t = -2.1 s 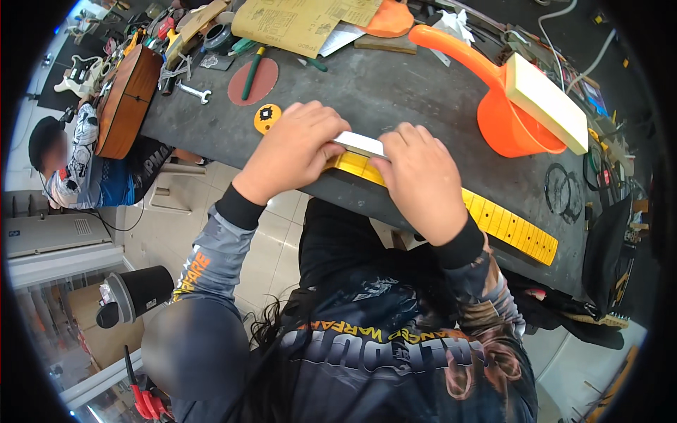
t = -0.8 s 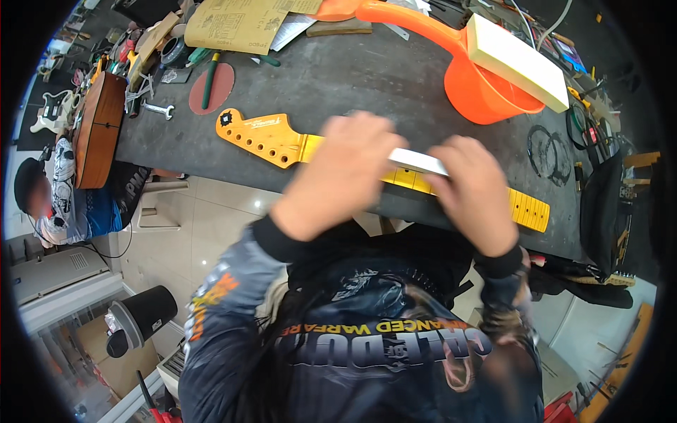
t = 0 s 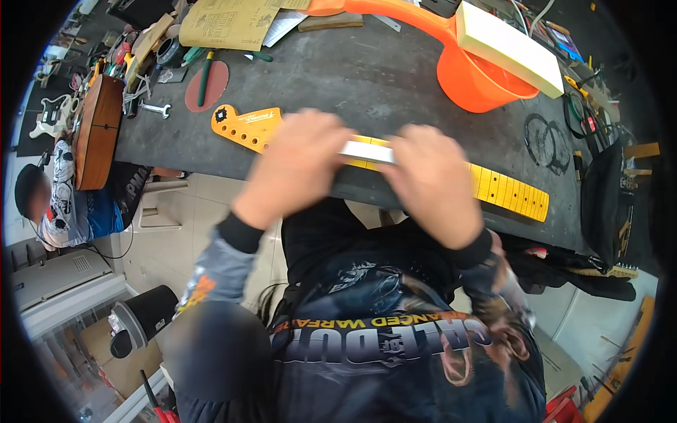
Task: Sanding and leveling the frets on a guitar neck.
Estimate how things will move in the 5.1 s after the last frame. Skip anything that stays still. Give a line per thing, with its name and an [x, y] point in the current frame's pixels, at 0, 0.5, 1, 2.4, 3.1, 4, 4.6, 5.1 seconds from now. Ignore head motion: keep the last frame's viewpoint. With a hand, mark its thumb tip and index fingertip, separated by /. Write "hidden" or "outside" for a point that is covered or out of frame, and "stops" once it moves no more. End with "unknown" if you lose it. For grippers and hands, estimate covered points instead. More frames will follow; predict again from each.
silver metal fret leveling beam: [367, 152] [484, 192] [369, 166] [376, 163] [410, 168] [402, 161] [413, 165] [411, 164]
left hand: [340, 159]/[349, 141] [455, 195]/[457, 185] [348, 173]/[354, 156] [354, 170]/[360, 152] [376, 176]/[383, 161] [389, 182]/[389, 144] [395, 185]/[398, 149] [394, 186]/[397, 151]
right hand: [389, 169]/[397, 154] [485, 204]/[494, 186] [389, 183]/[400, 169] [394, 182]/[407, 167] [625, 115]/[628, 104] unknown

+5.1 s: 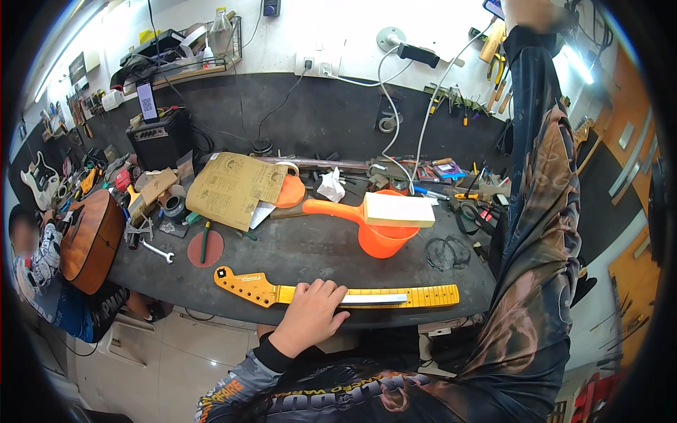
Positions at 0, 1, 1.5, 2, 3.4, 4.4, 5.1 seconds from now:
silver metal fret leveling beam: [354, 299] [357, 300] [365, 301] [344, 299] [380, 288] [430, 294] [444, 300]
left hand: [346, 315]/[344, 293] [347, 314]/[346, 293] [350, 311]/[350, 295] [336, 309]/[337, 296] [368, 298]/[374, 284] [410, 303]/[431, 285] [428, 309]/[445, 292]
right hand: outside outside/[552, 4] [509, 42]/[537, 40] [348, 308]/[352, 298] [385, 293]/[392, 287] [433, 300]/[435, 290] [447, 306]/[449, 295]

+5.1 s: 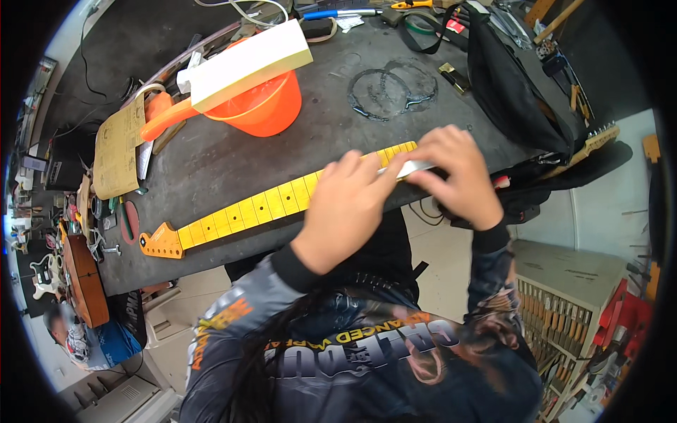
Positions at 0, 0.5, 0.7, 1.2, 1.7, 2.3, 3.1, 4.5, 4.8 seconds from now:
silver metal fret leveling beam: [399, 170] [337, 190] [405, 167] [401, 174] [360, 181] [247, 213] [239, 216] [225, 210] [265, 192]
left hand: [377, 189]/[395, 158] [314, 208]/[332, 177] [380, 185]/[402, 156] [374, 193]/[397, 164] [334, 200]/[352, 171] [243, 222]/[239, 203] [238, 226]/[231, 210] [226, 221]/[219, 206] [258, 206]/[251, 194]
right hand: [405, 180]/[406, 161] [340, 200]/[343, 181] [408, 179]/[412, 162] [401, 186]/[404, 169] [362, 192]/[363, 173] [259, 219]/[262, 202] [254, 223]/[257, 208] [235, 214]/[242, 201] [274, 199]/[278, 183]

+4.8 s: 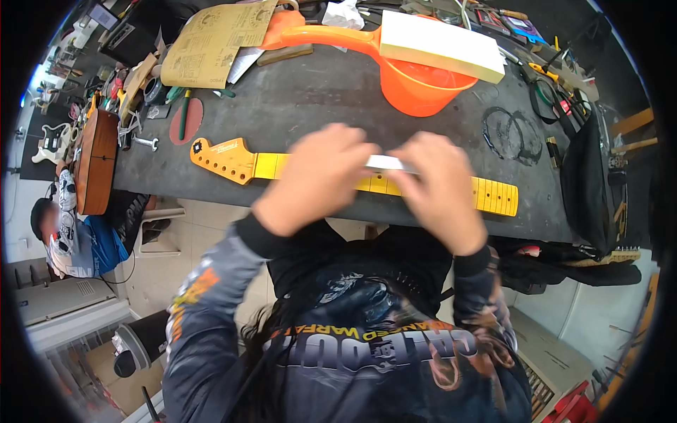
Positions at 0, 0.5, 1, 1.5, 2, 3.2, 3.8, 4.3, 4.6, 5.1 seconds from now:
silver metal fret leveling beam: [383, 163] [302, 156] [470, 182] [352, 172] [298, 170] [463, 194] [418, 189] [274, 157] [458, 178] [285, 156]
left hand: [365, 172]/[367, 158] [297, 165]/[300, 146] [441, 187]/[441, 179] [338, 180]/[341, 162] [294, 180]/[294, 160] [442, 201]/[439, 193] [396, 197]/[397, 182] [272, 167]/[273, 149] [441, 184]/[442, 174] [279, 165]/[280, 147]
right hand: [389, 174]/[401, 161] [315, 166]/[328, 156] [471, 191]/[478, 180] [361, 185]/[373, 170] [312, 184]/[326, 170] [466, 204]/[476, 191] [418, 201]/[431, 185] [289, 169]/[297, 157] [462, 189]/[470, 175] [297, 164]/[309, 156]

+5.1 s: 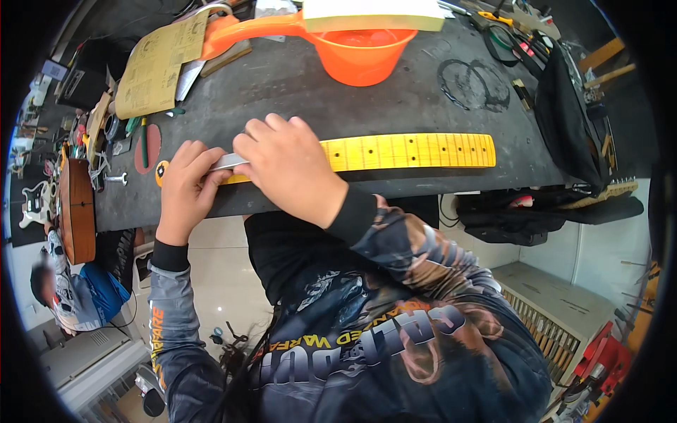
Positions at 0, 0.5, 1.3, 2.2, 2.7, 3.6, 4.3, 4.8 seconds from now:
silver metal fret leveling beam: [235, 160] [440, 131] [423, 129] [291, 145] [441, 129] [454, 162] [438, 156] [449, 156]
left hand: [233, 170]/[229, 152] [418, 142]/[418, 130] [421, 141]/[420, 126] [301, 151]/[309, 131] [463, 141]/[463, 125] [461, 173]/[507, 158] [455, 165]/[484, 151] [466, 165]/[483, 156]
right hand: [247, 165]/[256, 153] [448, 142]/[452, 131] [443, 139]/[450, 126] [324, 149]/[337, 135] [483, 140]/[483, 124] [528, 131]/[525, 124] [509, 139]/[508, 130] [502, 141]/[497, 140]

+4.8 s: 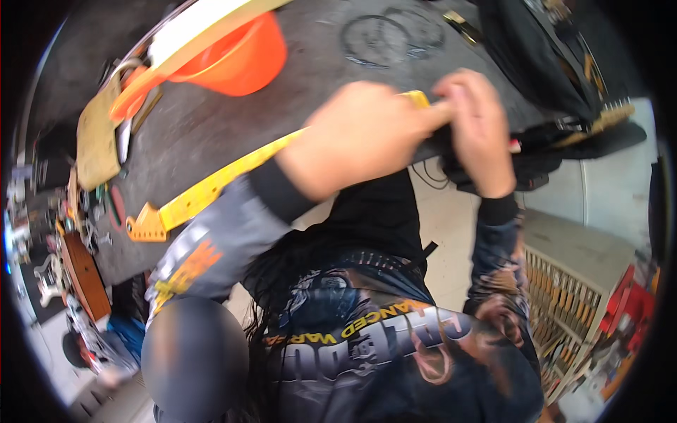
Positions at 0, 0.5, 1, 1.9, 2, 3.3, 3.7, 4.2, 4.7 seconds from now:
silver metal fret leveling beam: [407, 122] [243, 173] [436, 93] [439, 93] [447, 91] [336, 120] stops
tan sandpaper sheet: [98, 134] [98, 134] [98, 134] [98, 134] [98, 134] [98, 134] [98, 134] [114, 129] [54, 155]
left hand: [408, 135]/[427, 117] [222, 203]/[206, 183] [403, 113]/[389, 103] [423, 108]/[404, 96] [421, 110]/[401, 98] [298, 155]/[284, 144] [78, 181]/[86, 177] [93, 171]/[98, 171] [43, 193]/[37, 195]
right hand: [444, 93]/[438, 94] [245, 185]/[239, 172] [438, 109]/[436, 91] [479, 100]/[477, 61] [497, 99]/[500, 62] [466, 91]/[465, 77] stops

